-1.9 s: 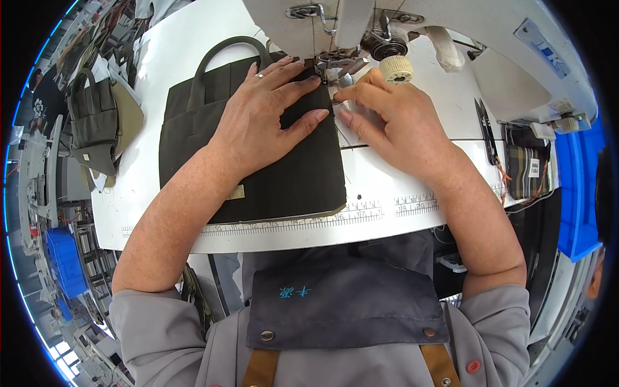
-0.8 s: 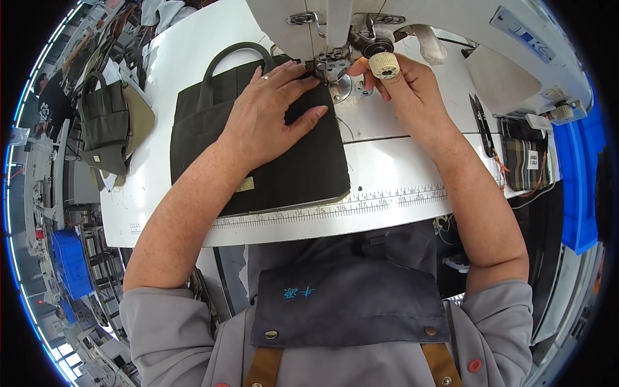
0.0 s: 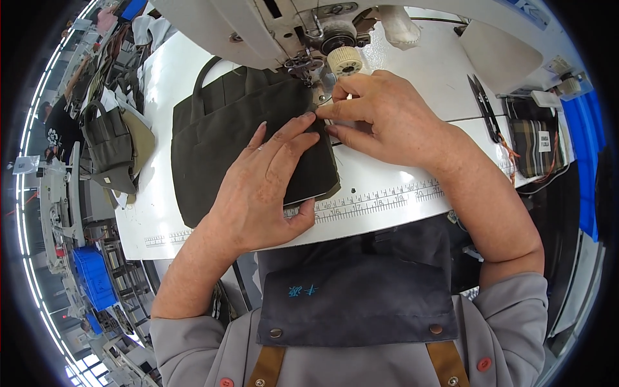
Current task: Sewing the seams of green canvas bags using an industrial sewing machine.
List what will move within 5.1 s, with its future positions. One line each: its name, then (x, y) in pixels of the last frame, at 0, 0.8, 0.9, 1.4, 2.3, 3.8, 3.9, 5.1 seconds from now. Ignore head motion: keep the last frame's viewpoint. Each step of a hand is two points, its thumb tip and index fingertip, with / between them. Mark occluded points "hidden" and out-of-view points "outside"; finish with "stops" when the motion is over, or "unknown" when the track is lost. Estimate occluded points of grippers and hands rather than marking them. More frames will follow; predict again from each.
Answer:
dark green canvas bag with handles: (253, 141) (250, 143) (250, 144) (251, 142) (243, 130) (243, 122) (241, 122) (234, 122)
left hand: (305, 198)/(313, 133) (296, 155)/(304, 105) (311, 172)/(309, 106) (304, 179)/(320, 118) (309, 165)/(317, 106) (296, 153)/(291, 137) (295, 152)/(290, 138) (285, 147)/(284, 142)
right hand: (337, 128)/(326, 114) (333, 132)/(329, 113) (332, 134)/(331, 114) (340, 125)/(342, 109) (339, 115)/(323, 94) (316, 144)/(322, 141) (315, 143)/(321, 140) (320, 141)/(324, 138)

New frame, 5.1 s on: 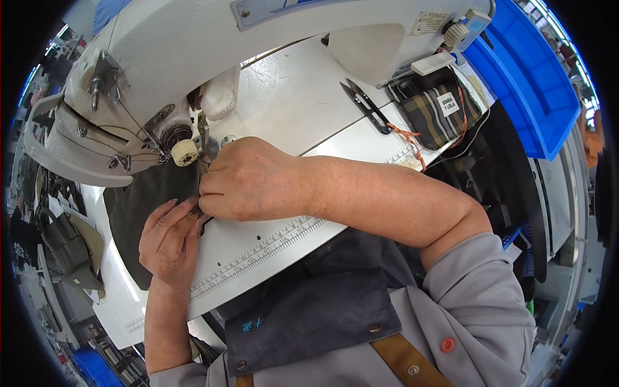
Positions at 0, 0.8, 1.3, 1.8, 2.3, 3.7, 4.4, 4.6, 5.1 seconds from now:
dark green canvas bag with handles: (150, 211) (153, 213) (152, 212) (152, 212) (155, 205) (137, 191) (172, 242) (178, 245) (189, 246)
left hand: (199, 216)/(195, 214) (214, 211)/(205, 215) (216, 206)/(204, 213) (207, 218)/(209, 207) (213, 231)/(227, 212) (181, 192)/(200, 156) (210, 200)/(206, 166) (215, 194)/(208, 162) (216, 186)/(206, 154)
right hand: (222, 203)/(222, 200) (224, 193)/(222, 189) (225, 192)/(221, 183) (224, 199)/(225, 192) (245, 210)/(236, 203) (230, 179)/(218, 157) (229, 178)/(219, 156) (229, 177)/(219, 155) (228, 175)/(226, 159)

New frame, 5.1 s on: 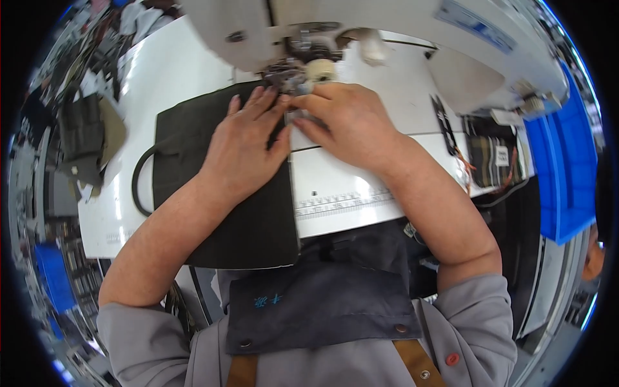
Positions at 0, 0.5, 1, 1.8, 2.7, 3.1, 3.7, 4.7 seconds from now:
left hand: (280, 130)/(283, 96) (271, 130)/(276, 97) (271, 128)/(276, 95) (286, 147)/(278, 99) (280, 259)/(279, 242) (275, 252)/(278, 243) (283, 254)/(291, 241) (248, 248)/(267, 213)
right hand: (299, 124)/(304, 109) outside outside (323, 279)/(323, 269) (298, 258)/(287, 255) (292, 254)/(297, 266) (298, 265)/(300, 269) (310, 248)/(309, 245)

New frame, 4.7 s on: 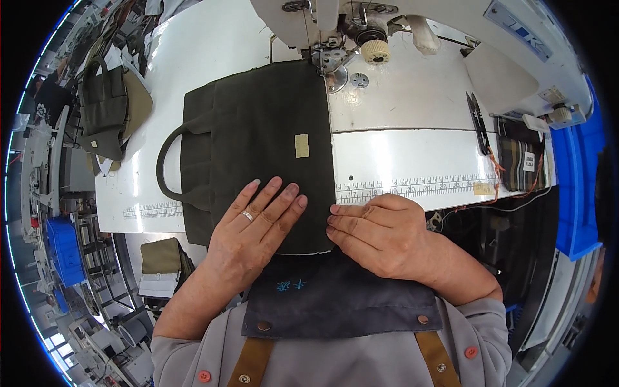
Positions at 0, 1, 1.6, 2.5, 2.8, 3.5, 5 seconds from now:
dark green canvas bag with handles: (259, 157) (257, 131) (249, 88) (248, 67) (244, 58) (245, 57) (230, 86)
left hand: (274, 230)/(298, 196) (319, 156)/(330, 119) (309, 90)/(311, 71) (307, 123)/(319, 108) (305, 98)/(315, 87) (304, 92)/(312, 81) (294, 97)/(305, 69)
right hand: (340, 234)/(339, 231) (350, 206)/(344, 197) (343, 139)/(347, 133) (333, 117)/(336, 109) (336, 106)/(332, 89) (338, 104)/(336, 89) (336, 102)/(331, 87)

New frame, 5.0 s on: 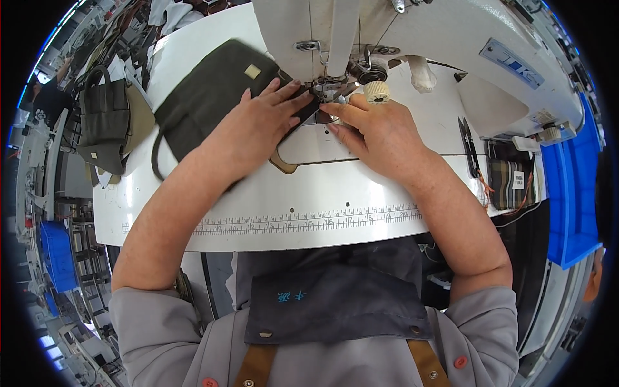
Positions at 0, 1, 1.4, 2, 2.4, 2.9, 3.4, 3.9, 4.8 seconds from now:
dark green canvas bag with handles: (232, 108) (255, 167) (258, 166) (259, 159) (253, 164) (255, 160) (253, 160) (253, 160) (251, 138)
left hand: (293, 122)/(305, 94) (309, 143)/(305, 98) (303, 135)/(300, 95) (306, 193)/(318, 173) (299, 176)/(310, 172) (306, 185)/(313, 173) (307, 190)/(320, 156) (311, 190)/(319, 158) (311, 156)/(316, 124)
right hand: (334, 129)/(329, 113) (329, 127)/(326, 115) (323, 126)/(323, 119) (326, 131)/(326, 119) (344, 123)/(341, 114) (343, 156)/(333, 146) (350, 156)/(346, 151) (349, 157)/(340, 153) (341, 139)/(335, 124)

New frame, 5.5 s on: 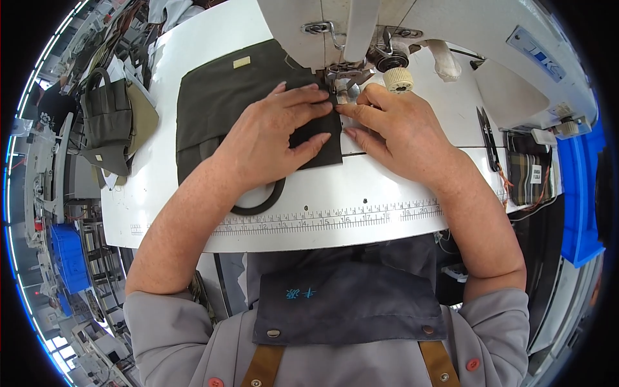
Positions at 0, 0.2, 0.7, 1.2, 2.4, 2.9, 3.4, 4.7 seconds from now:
dark green canvas bag with handles: (258, 114) (257, 110) (256, 98) (255, 85) (153, 211) (137, 257) (140, 298) (167, 270)
left hand: (316, 138)/(329, 105) (321, 139)/(327, 101) (320, 133)/(322, 93) (313, 104)/(312, 80) (72, 269)/(78, 246) (85, 296)/(95, 281) (111, 324)/(118, 316) (158, 311)/(160, 304)
right hand: (353, 132)/(344, 108) (353, 131)/(351, 116) (353, 130)/(341, 106) (355, 130)/(345, 104) (362, 116)/(350, 98) (375, 105)/(359, 89) (386, 90)/(371, 77) (393, 102)/(376, 86)

